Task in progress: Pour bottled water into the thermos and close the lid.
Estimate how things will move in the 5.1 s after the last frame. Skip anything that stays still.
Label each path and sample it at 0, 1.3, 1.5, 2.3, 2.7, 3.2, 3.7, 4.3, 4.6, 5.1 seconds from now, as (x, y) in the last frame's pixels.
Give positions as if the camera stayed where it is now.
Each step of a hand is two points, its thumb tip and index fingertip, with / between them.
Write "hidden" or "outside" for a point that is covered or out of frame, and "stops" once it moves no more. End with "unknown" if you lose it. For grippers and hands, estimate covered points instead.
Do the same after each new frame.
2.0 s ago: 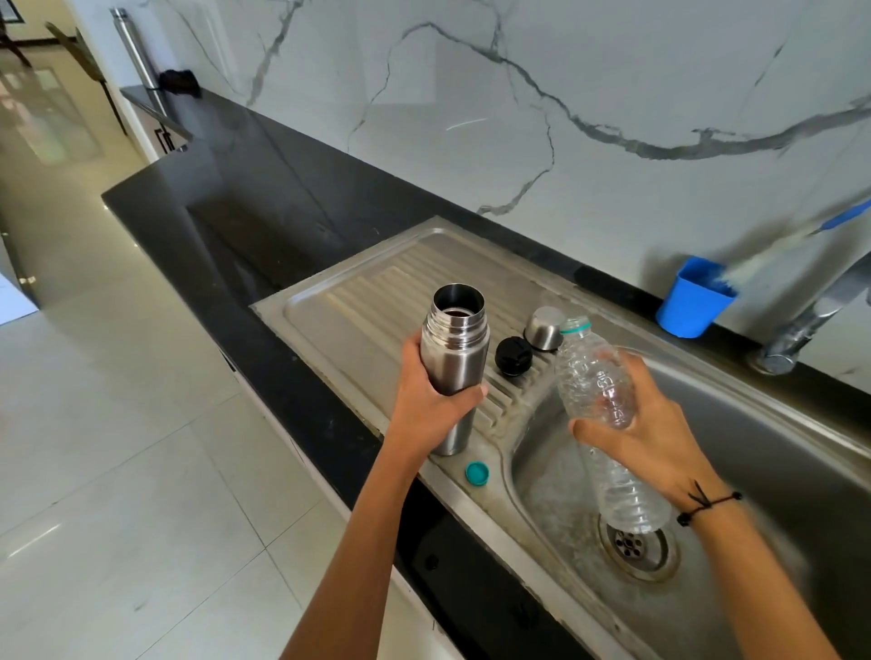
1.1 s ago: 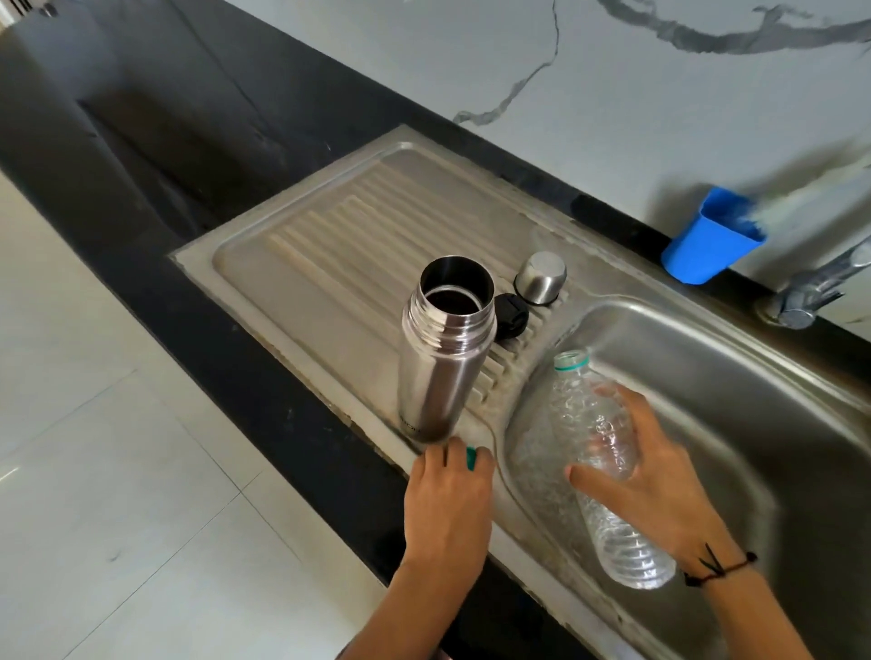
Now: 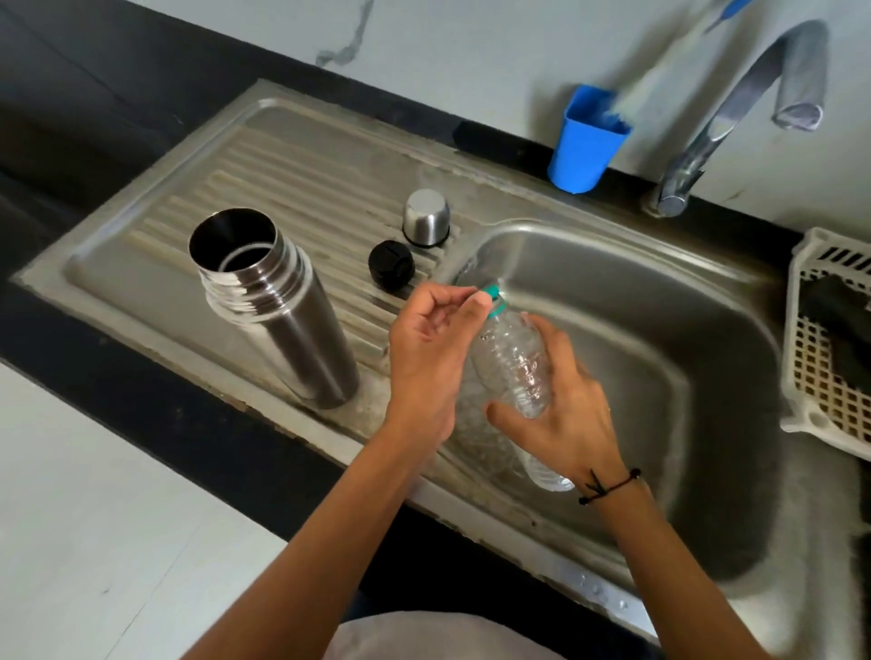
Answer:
stainless steel thermos: (288, 323) (288, 323) (288, 323) (288, 323) (288, 323) (288, 323) (288, 323) (291, 348) (282, 348) (302, 355)
clear plastic water bottle: (519, 381) (532, 207) (514, 116) (516, 79) stops
teal bottle cap: (490, 295) (539, 91) (528, 19) outside stops
black thermos stopper: (391, 264) (391, 264) (391, 264) (391, 264) (391, 264) (391, 264) (376, 247) (266, 192) (286, 235) (283, 232)
left hand: (488, 298)/(482, 295) (493, 193)/(479, 154) (498, 159)/(472, 114) (484, 167)/(473, 126) (464, 216)/(443, 174) (442, 311)/(430, 264) (384, 382)/(390, 341) (291, 319)/(234, 195) (285, 315)/(270, 211) (311, 316)/(301, 267)
right hand: (492, 410)/(521, 315) (505, 177)/(540, 162) (493, 106)/(539, 71) (504, 64)/(555, 42) (470, 165)/(495, 129) unknown

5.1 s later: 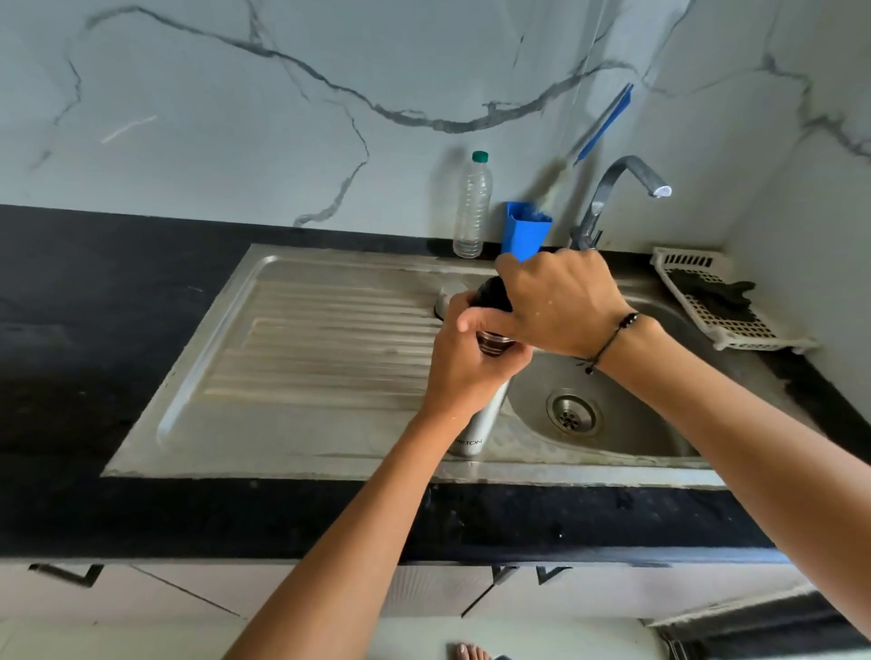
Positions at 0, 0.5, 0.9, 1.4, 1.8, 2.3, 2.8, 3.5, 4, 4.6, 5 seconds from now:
black thermos stopper: (493, 298) (499, 304) (498, 315) (494, 304) (498, 320) (488, 311) (481, 303) (464, 320) (464, 317) (483, 329) hidden
steel thermos cup lid: (448, 302) (448, 302) (448, 302) (448, 302) (448, 302) (448, 302) (448, 302) (446, 298) (446, 284) (499, 288) (494, 317)
left hand: (531, 340)/(504, 318) (529, 343)/(502, 306) (533, 339)/(506, 293) (535, 342)/(504, 309) (531, 355)/(513, 311) (533, 353)/(502, 316) (534, 342)/(501, 317) (522, 343)/(493, 304) (521, 345)/(491, 304) (519, 345)/(486, 308) (533, 352)/(467, 289)
right hand: (457, 322)/(521, 287) (478, 319)/(480, 282) (504, 326)/(451, 294) (461, 317)/(491, 289) (458, 326)/(454, 294) (463, 293)/(499, 299) (454, 285)/(502, 296) (452, 312)/(442, 283) (443, 300)/(444, 279) (513, 297)/(481, 251) (496, 338)/(451, 288)

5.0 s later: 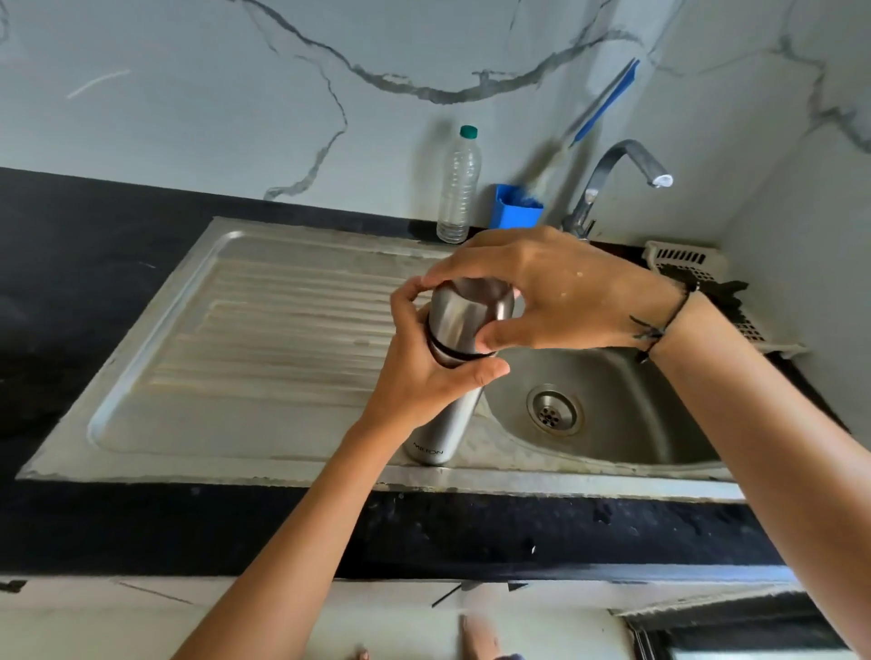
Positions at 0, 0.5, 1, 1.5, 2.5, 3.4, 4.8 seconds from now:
stainless steel thermos: (449, 397) (441, 400) (441, 397) (443, 404) (445, 434) (441, 381) (388, 209)
steel thermos cup lid: (470, 316) (463, 324) (464, 317) (462, 313) (455, 315) (468, 306) (394, 150)
left hand: (512, 358)/(441, 281) (499, 365)/(449, 294) (498, 367)/(450, 291) (500, 369)/(450, 292) (504, 356)/(469, 311) (442, 387)/(433, 339) (385, 205)/(377, 185)
right hand: (469, 342)/(420, 281) (460, 346)/(397, 280) (460, 338)/(412, 260) (432, 340)/(460, 273) (431, 286)/(426, 287) (433, 413)/(461, 348) (386, 221)/(404, 188)

